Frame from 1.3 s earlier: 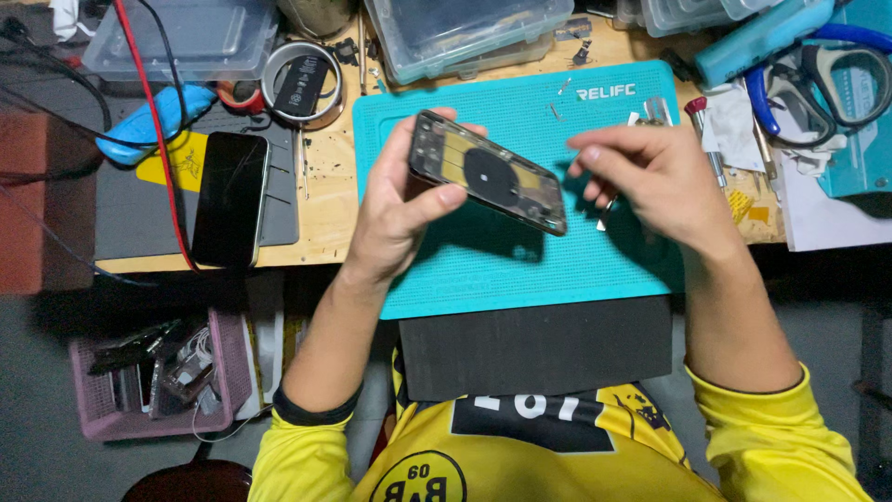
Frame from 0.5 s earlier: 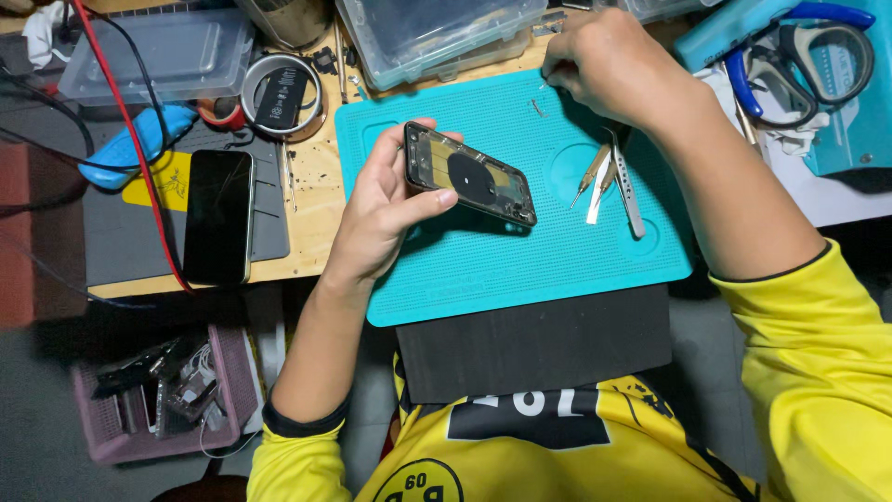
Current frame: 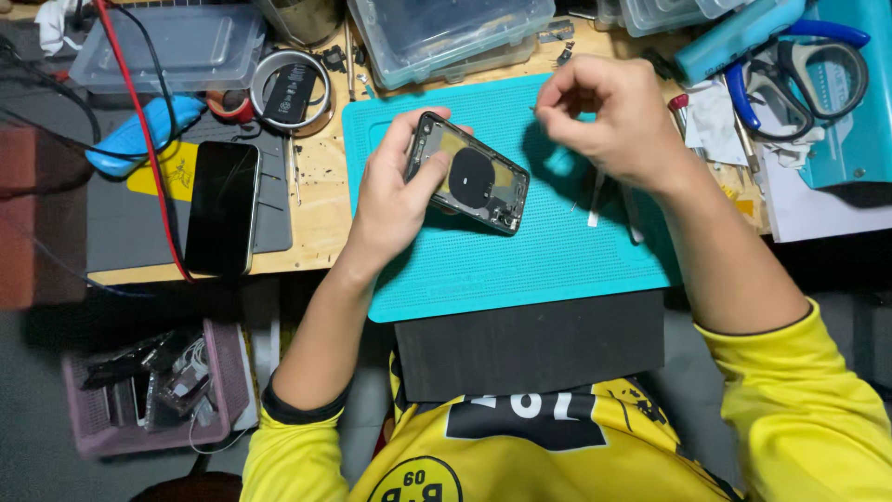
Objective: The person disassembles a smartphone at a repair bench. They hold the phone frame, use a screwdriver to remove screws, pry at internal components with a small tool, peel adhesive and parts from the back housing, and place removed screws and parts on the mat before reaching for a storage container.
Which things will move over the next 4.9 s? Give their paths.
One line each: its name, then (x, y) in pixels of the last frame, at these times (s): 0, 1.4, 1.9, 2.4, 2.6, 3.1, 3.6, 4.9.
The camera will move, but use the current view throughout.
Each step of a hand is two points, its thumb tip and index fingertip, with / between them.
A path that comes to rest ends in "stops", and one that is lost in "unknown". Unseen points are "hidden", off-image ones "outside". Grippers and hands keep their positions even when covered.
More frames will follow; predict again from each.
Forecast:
black smartphone back housing: (468, 174) (529, 123) (483, 130) (515, 174) (515, 177) (509, 173) (513, 185) (524, 171)
left hand: (448, 150)/(449, 108) (490, 211)/(514, 190) (437, 141)/(437, 113) (477, 165)/(486, 133) (484, 173)/(497, 149) (488, 166)/(491, 155) (478, 169)/(488, 162) (484, 166)/(486, 120)
right hand: (544, 116)/(548, 107) (596, 119)/(589, 108) (577, 153)/(569, 144) (552, 160)/(562, 153) (542, 161)/(548, 147) (500, 171)/(494, 142) (499, 173)/(490, 154) (507, 145)/(507, 136)

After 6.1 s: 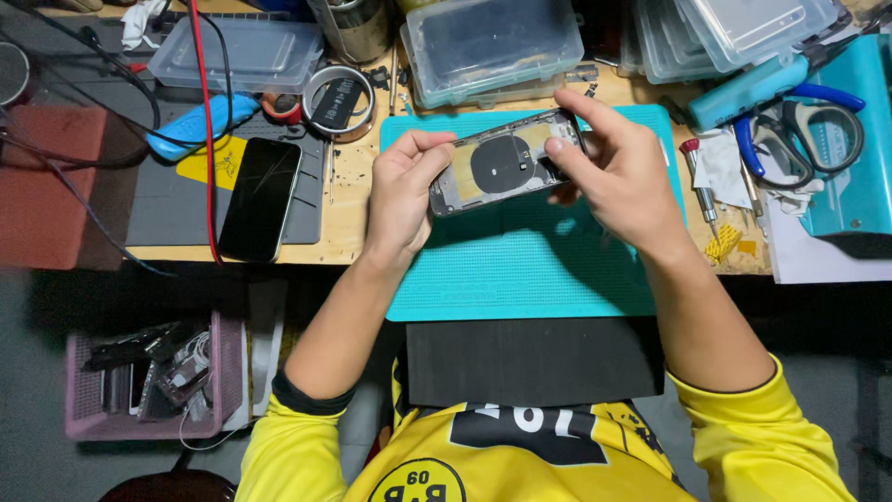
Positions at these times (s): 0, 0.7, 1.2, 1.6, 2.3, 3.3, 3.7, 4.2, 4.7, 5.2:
black smartphone back housing: (505, 162) (512, 166) (514, 176) (514, 180) (523, 143) (481, 123) (484, 140) (489, 137) (479, 114) (484, 111)
brass precision screwdriver: hidden hidden hidden hidden (626, 178) (626, 178) (626, 178) (616, 177) (606, 140) (600, 144)
silver perforated tweezers: hidden hidden hidden hidden (627, 223) (641, 191) (651, 176) (653, 185) (655, 196) (658, 207)
left hand: (449, 144)/(451, 137) (463, 160)/(460, 155) (466, 172)/(472, 161) (464, 180)/(466, 169) (486, 174)/(491, 176) (472, 154)/(480, 160) (471, 166)/(480, 169) (474, 167)/(484, 168) (467, 153)/(475, 154) (470, 155)/(481, 155)
right hand: (548, 146)/(552, 94) (576, 125)/(557, 97) (578, 129)/(557, 104) (574, 130)/(556, 107) (657, 148)/(658, 137) (634, 192)/(641, 177) (638, 183)/(662, 160) (631, 209)/(616, 193) (611, 163)/(602, 143) (593, 150)/(578, 140)

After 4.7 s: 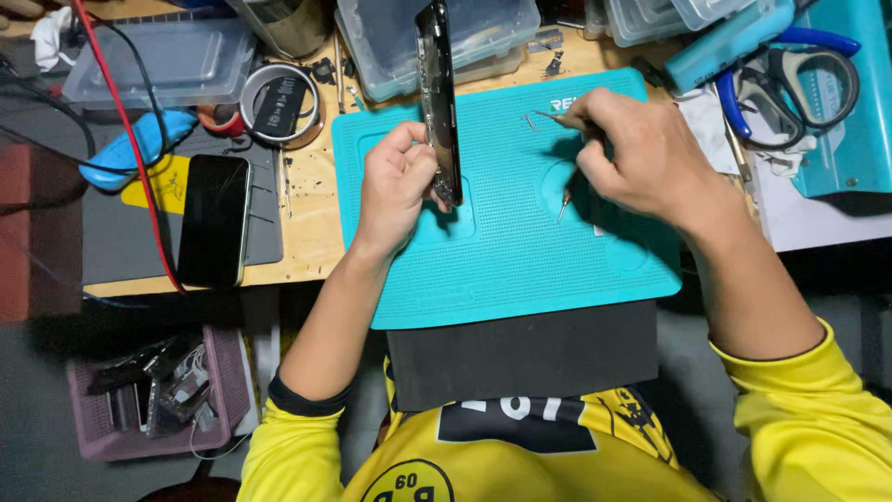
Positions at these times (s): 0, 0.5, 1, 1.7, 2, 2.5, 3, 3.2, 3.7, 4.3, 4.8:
black smartphone back housing: (439, 102) (444, 98) (446, 102) (457, 148) (450, 156) (452, 167) (442, 171) stops
brass precision screwdriver: (574, 124) (570, 125) (581, 110) (577, 126) (575, 130) (572, 133) (556, 187) (560, 196) (556, 196) (553, 198) (566, 166)
silver perforated tweezers: (631, 166) (623, 186) stops
left hand: (434, 144)/(442, 145) (437, 146)/(448, 146) (441, 146)/(450, 144) (413, 159)/(408, 158) (410, 173)/(400, 172) (413, 180)/(406, 184) (514, 192)/(500, 163) (511, 193)/(504, 171) (506, 188)/(500, 181) (503, 188)/(497, 181) (503, 202)/(481, 133)
right hand: (587, 139)/(576, 118) (569, 125)/(552, 115) (570, 118)/(567, 93) (566, 129)/(555, 110) (564, 130)/(558, 115) (562, 135)/(557, 117) (565, 183)/(556, 165) (569, 191)/(559, 173) (567, 193)/(556, 174) (562, 192)/(550, 174) (572, 168)/(557, 146)

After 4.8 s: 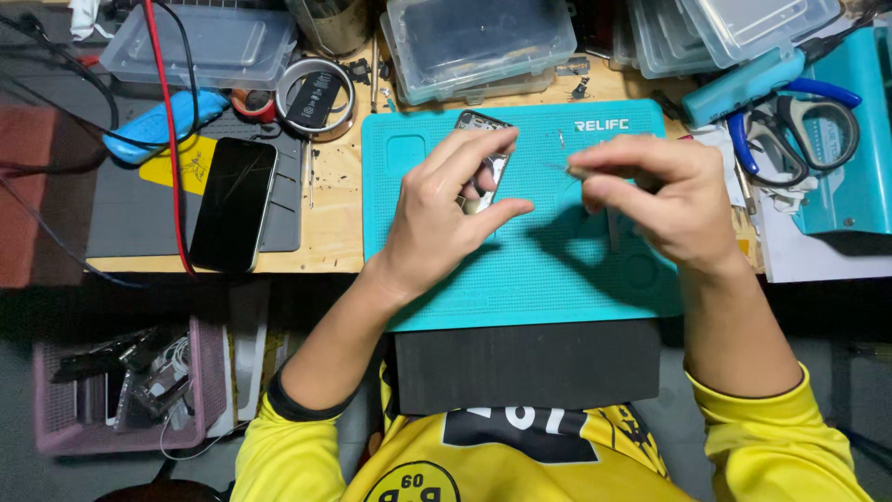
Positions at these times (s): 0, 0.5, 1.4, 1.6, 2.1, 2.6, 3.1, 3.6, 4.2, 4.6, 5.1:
brass precision screwdriver: (602, 173) (591, 138) (551, 167) (527, 166) (479, 166) (448, 169) (438, 182) (455, 157) (483, 146) (536, 170) (525, 181)
left hand: (523, 209)/(509, 141) (545, 200)/(563, 163) (515, 185)/(533, 170) (501, 166)/(523, 151) (483, 163)/(508, 163) (475, 165)/(491, 166) (486, 201)/(489, 173) (483, 164)/(501, 138) (494, 139)/(530, 125) (419, 156)/(417, 140) (431, 195)/(423, 181)
right hand: (591, 184)/(579, 161) (600, 131)/(584, 107) (560, 177)/(555, 142) (539, 184)/(536, 143) (477, 198)/(450, 145) (492, 260)/(502, 208) (526, 248)/(525, 200) (489, 234)/(502, 224) (483, 184)/(490, 164) (538, 183)/(536, 178) (527, 193)/(529, 190)

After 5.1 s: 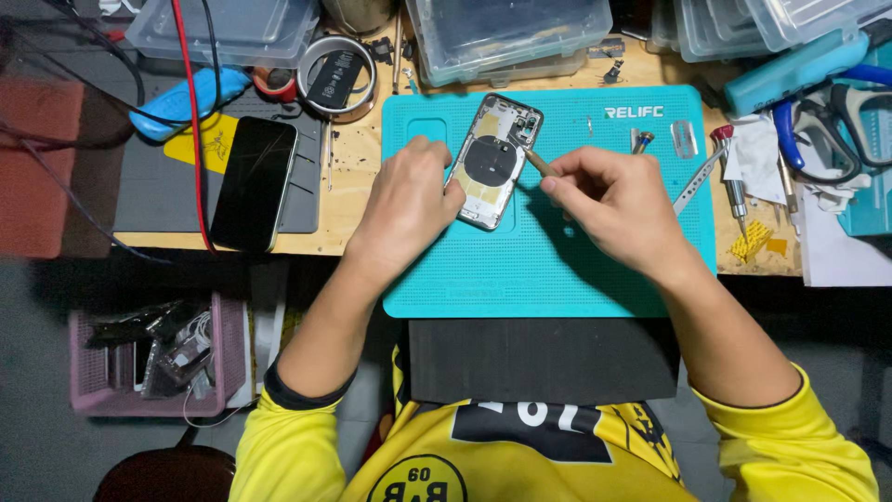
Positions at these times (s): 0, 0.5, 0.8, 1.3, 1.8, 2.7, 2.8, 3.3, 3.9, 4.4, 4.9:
black smartphone back housing: (492, 162) (496, 162) (498, 164) (501, 152) (535, 138) (542, 137) (542, 137) (533, 137) (542, 142) (538, 147) (541, 140)
brass precision screwdriver: (548, 170) (546, 170) (548, 171) (549, 186) (557, 200) (556, 200) (557, 200) (553, 195) (547, 203) (548, 196) (555, 191)
left hand: (450, 181)/(442, 166) (450, 179)/(439, 161) (439, 169)/(435, 162) (449, 173)/(440, 160) (496, 189)/(489, 173) (503, 186)/(499, 175) (503, 186)/(499, 174) (493, 184)/(492, 170) stops
right hand: (548, 183)/(551, 179) (545, 182)/(547, 178) (544, 181)/(542, 174) (535, 188)/(529, 163) (543, 203)/(552, 189) (539, 202)/(550, 190) (540, 203)/(551, 191) (533, 197)/(547, 177) (525, 198)/(532, 180) (529, 205)/(527, 174) (534, 204)/(541, 158)

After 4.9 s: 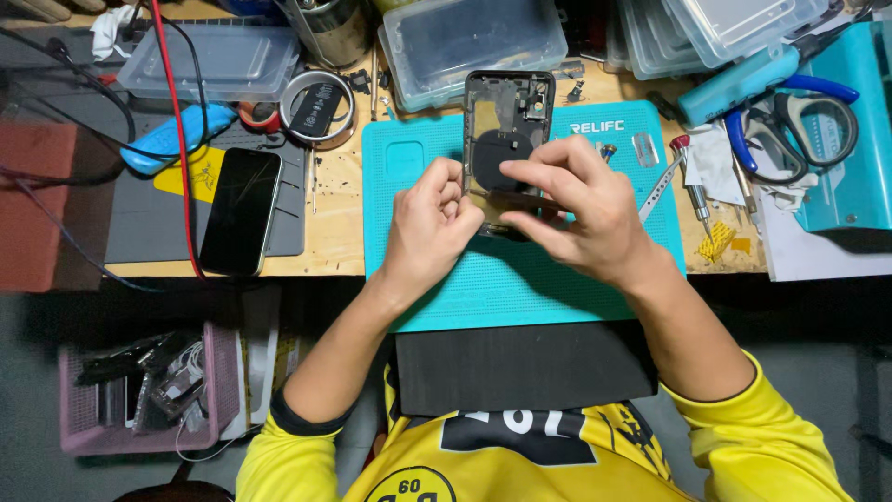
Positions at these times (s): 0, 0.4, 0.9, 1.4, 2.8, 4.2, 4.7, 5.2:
black smartphone back housing: (506, 155) (513, 146) (521, 150) (521, 147) (523, 155) (523, 153) (519, 154) (518, 129)
brass precision screwdriver: (530, 202) (535, 196) (542, 198) (541, 196) (542, 196) (539, 197) (538, 194) (535, 183)
left hand: (471, 199)/(469, 187) (475, 194)/(473, 182) (481, 196)/(481, 180) (476, 196)/(482, 180) (479, 208)/(502, 167) (477, 207)/(498, 166) (479, 207)/(497, 167) (469, 178)/(501, 156)
right hand: (512, 216)/(514, 172) (517, 202)/(520, 171) (519, 203)/(521, 166) (525, 213)/(532, 171) (525, 193)/(533, 173) (525, 201)/(534, 181) (521, 207)/(528, 179) (530, 193)/(532, 169)

